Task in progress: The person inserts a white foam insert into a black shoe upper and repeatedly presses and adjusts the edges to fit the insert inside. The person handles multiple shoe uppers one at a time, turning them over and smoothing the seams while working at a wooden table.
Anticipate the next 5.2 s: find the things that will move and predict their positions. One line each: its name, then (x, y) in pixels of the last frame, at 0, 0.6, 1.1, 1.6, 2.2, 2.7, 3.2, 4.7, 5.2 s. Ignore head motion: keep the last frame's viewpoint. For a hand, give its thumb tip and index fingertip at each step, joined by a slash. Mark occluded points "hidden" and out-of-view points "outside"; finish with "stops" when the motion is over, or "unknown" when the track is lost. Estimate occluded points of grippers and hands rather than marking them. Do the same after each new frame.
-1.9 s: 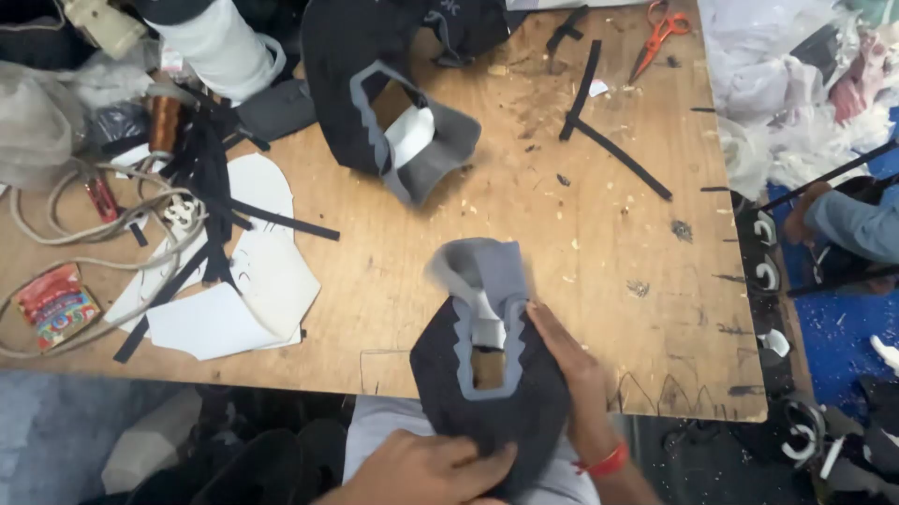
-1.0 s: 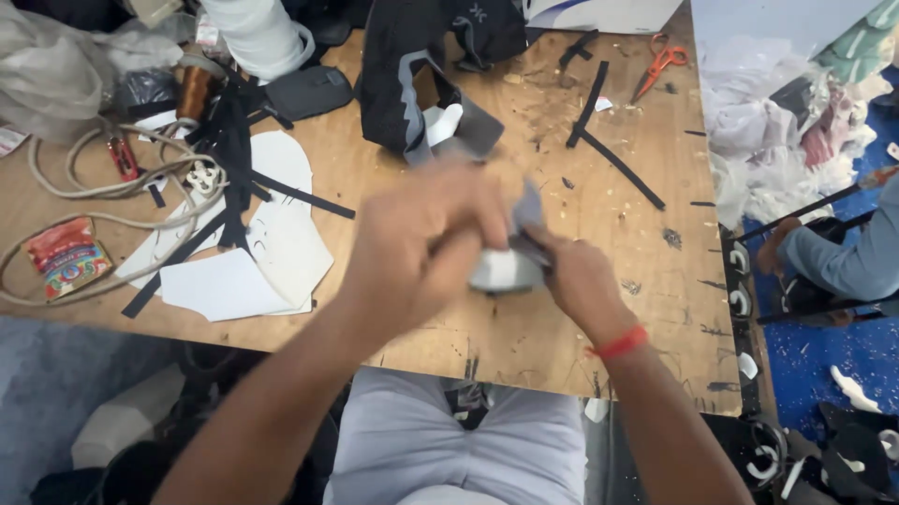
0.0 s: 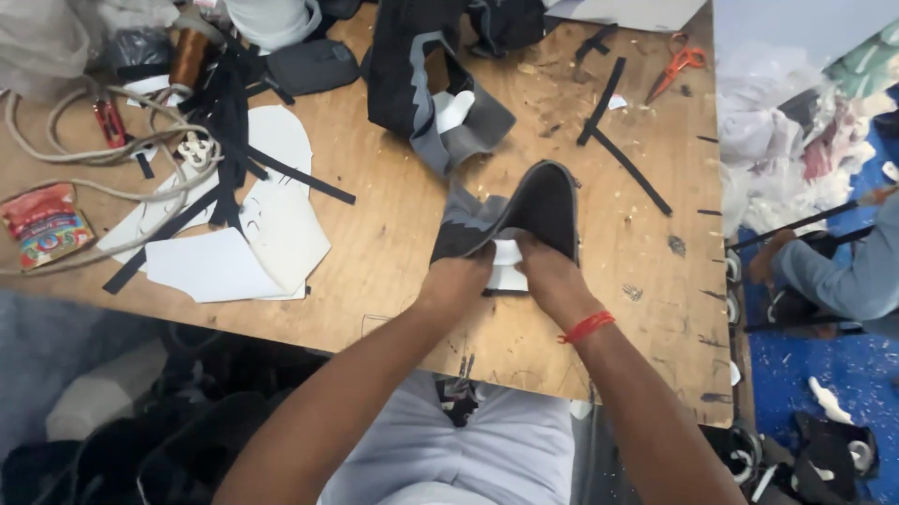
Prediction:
black shoe upper with grey trim: (508, 224) (516, 234) (500, 238) (516, 224) (511, 261) (507, 264) (486, 236) (512, 250) (513, 276)
left hand: (479, 273)/(485, 246) (474, 291)/(475, 279) (521, 294)/(512, 256) (505, 296)/(503, 266) (521, 288)/(525, 259) (517, 311)/(520, 288) (447, 281)/(459, 277) (503, 255)/(506, 250) (511, 295)/(537, 263)
right hand: (522, 262)/(519, 238) (519, 257)/(524, 246) (493, 263)/(499, 265) (510, 264)/(512, 264) (511, 280)/(504, 254) (511, 281)/(507, 254) (501, 280)/(508, 269) (524, 296)/(518, 258) (534, 292)/(519, 264)

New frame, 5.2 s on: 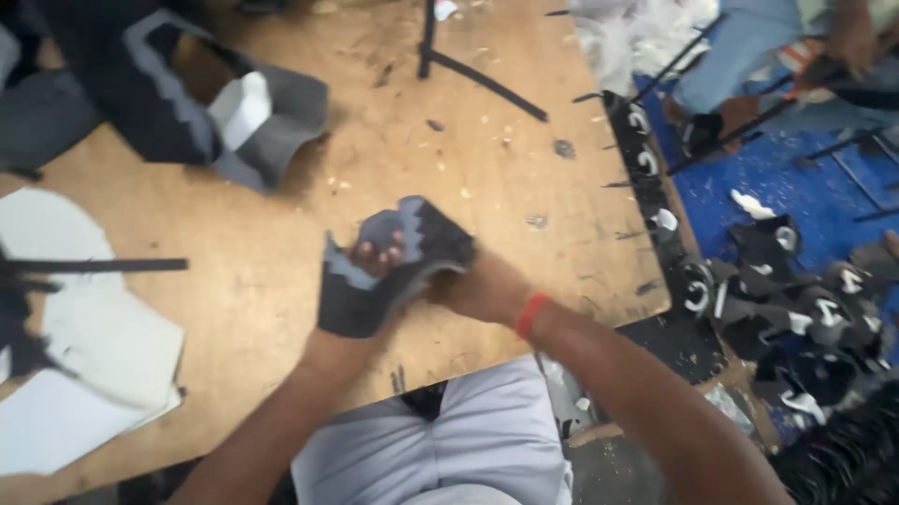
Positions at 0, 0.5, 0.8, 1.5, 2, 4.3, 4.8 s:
black shoe upper with grey trim: (391, 267) (411, 243) (398, 243) (332, 229) (313, 277) (349, 259) (349, 263)
left hand: (396, 287)/(406, 246) (390, 323)/(390, 326) (383, 323)/(383, 325) (361, 263)/(362, 249) (324, 282)/(319, 248) unknown
right hand: (421, 272)/(394, 248) (424, 251)/(416, 231) (424, 270)/(415, 252) (373, 293)/(368, 279) (373, 290)/(366, 282) (384, 292)/(374, 272) (379, 297)/(375, 281)

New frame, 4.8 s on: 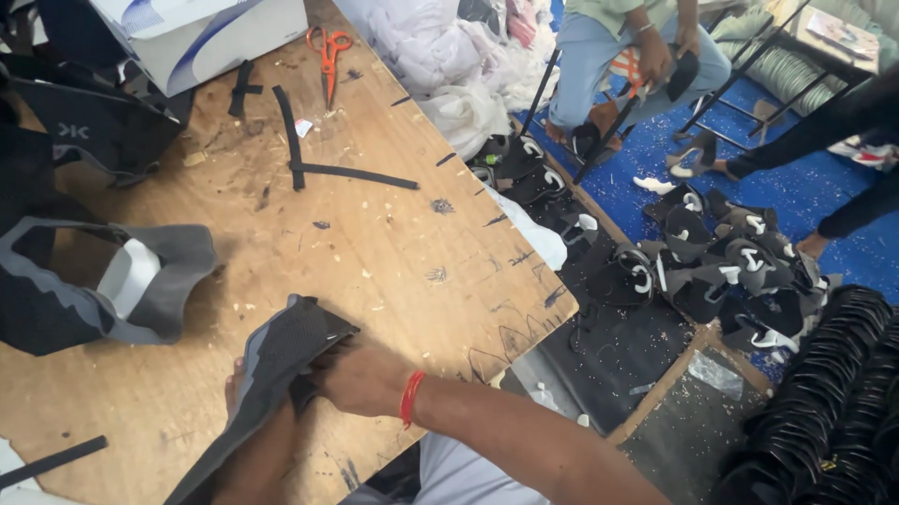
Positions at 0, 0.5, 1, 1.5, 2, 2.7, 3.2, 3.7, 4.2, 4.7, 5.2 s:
black shoe upper with grey trim: (278, 368) (276, 380) (259, 369) (263, 368) (261, 372) (250, 369) (244, 419) (229, 412) (274, 368) (301, 367) (300, 366)
right hand: (316, 389)/(311, 375) (322, 443)/(317, 379) (301, 450)/(288, 372) (302, 444)/(286, 373) (299, 433)/(288, 370) (292, 398)/(296, 392) (262, 355)/(222, 309) (324, 459)/(299, 467) (272, 384)/(250, 367) (287, 379)/(273, 360) (282, 358)/(284, 338)

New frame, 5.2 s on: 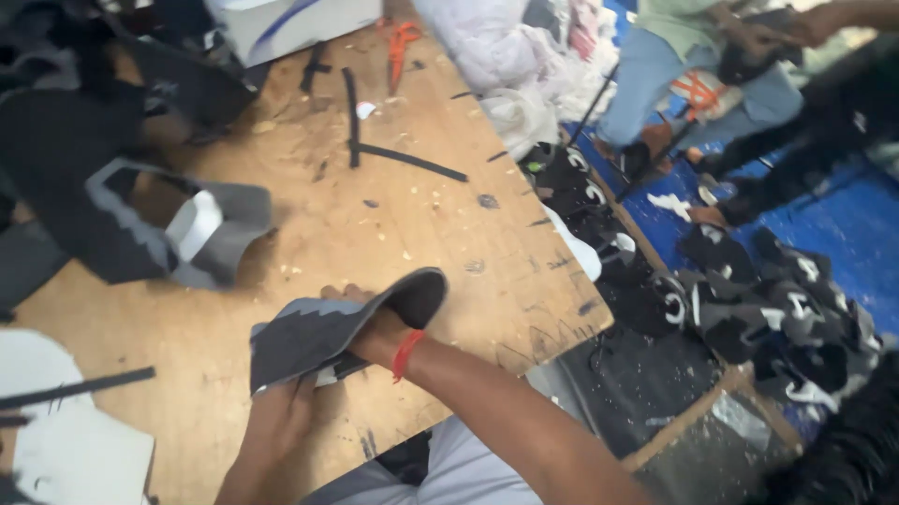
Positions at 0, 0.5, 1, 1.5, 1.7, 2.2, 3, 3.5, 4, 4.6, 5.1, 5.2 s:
black shoe upper with grey trim: (337, 334) (324, 329) (297, 344) (306, 326) (304, 327) (299, 331) (225, 415) outside outside outside hidden hidden
black shoe upper with grey trim: (133, 203) (133, 203) (133, 203) (133, 203) (133, 203) (133, 203) (133, 203) (133, 203) (153, 252) (284, 483) (234, 415) (238, 404)
left hand: (311, 374)/(311, 351) (354, 368)/(346, 339) (369, 388)/(350, 351) (399, 390)/(361, 334) (392, 413)/(365, 347) (393, 384)/(369, 344) (324, 472)/(290, 410) (115, 403)/(73, 365) (226, 283)/(214, 276) outside/(335, 454) (253, 435)/(269, 381) (252, 428)/(270, 374)
right hand: (323, 324)/(326, 306) (359, 324)/(338, 307) (379, 329)/(343, 312) (373, 321)/(352, 318) (362, 326)/(347, 310) (277, 419)/(285, 384) (373, 331)/(350, 325) (369, 385)/(381, 383) (375, 388)/(384, 384) (369, 402)/(382, 396) (367, 387)/(357, 354) (373, 367)/(373, 339)

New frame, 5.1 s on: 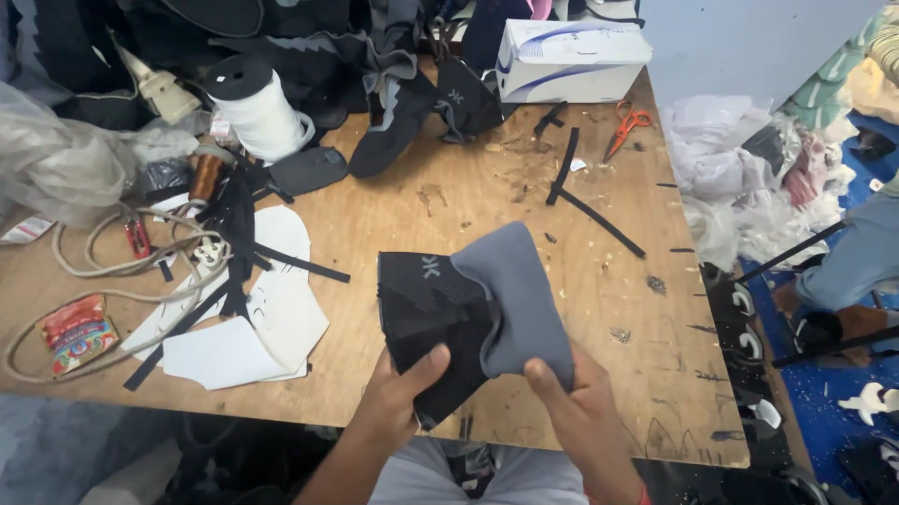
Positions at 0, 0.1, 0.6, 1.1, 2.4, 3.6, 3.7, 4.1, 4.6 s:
black shoe upper with grey trim: (471, 320) (471, 315) (473, 323) (452, 252) (463, 280) (467, 298) (466, 299) (477, 295) (456, 290)
left hand: (441, 348)/(456, 320) (444, 342)/(462, 315) (472, 369)/(488, 354) (447, 295)/(459, 258) (482, 329)/(477, 296) (480, 323)/(484, 301) (481, 325)/(484, 304) (491, 353)/(481, 333) (450, 322)/(457, 313)
right hand: (526, 367)/(521, 340) (537, 355)/(538, 336) (531, 271)/(524, 288) (440, 341)/(414, 318) (472, 315)/(480, 321) (482, 319)/(474, 300) (481, 322)/(469, 295) (487, 330)/(489, 331) (496, 355)/(484, 320)

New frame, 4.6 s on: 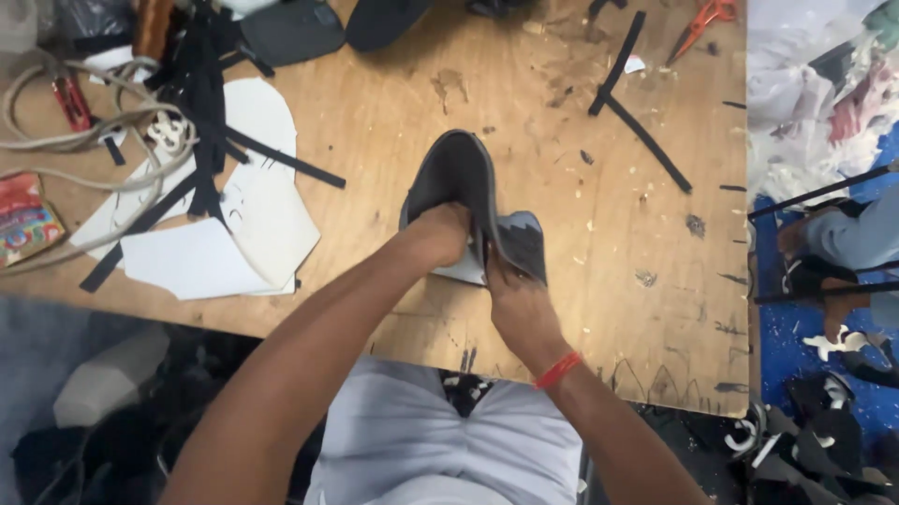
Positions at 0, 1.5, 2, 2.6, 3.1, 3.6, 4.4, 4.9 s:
black shoe upper with grey trim: (471, 210) (475, 232) (487, 251) (495, 241) (498, 244) (490, 225) (440, 234) (429, 238)
left hand: (453, 239)/(460, 229) (459, 274)/(480, 240) (449, 303)/(471, 265) (455, 308)/(476, 273) (455, 311)/(471, 290) (516, 276)/(517, 266) (459, 274)/(461, 216) (481, 221)/(479, 198)
right hand: (503, 286)/(494, 244) (494, 273)/(485, 240) (500, 285)/(489, 249) (498, 269)/(491, 251) (524, 270)/(517, 262) (442, 287)/(453, 244) (472, 257)/(462, 230) (481, 262)/(475, 234)

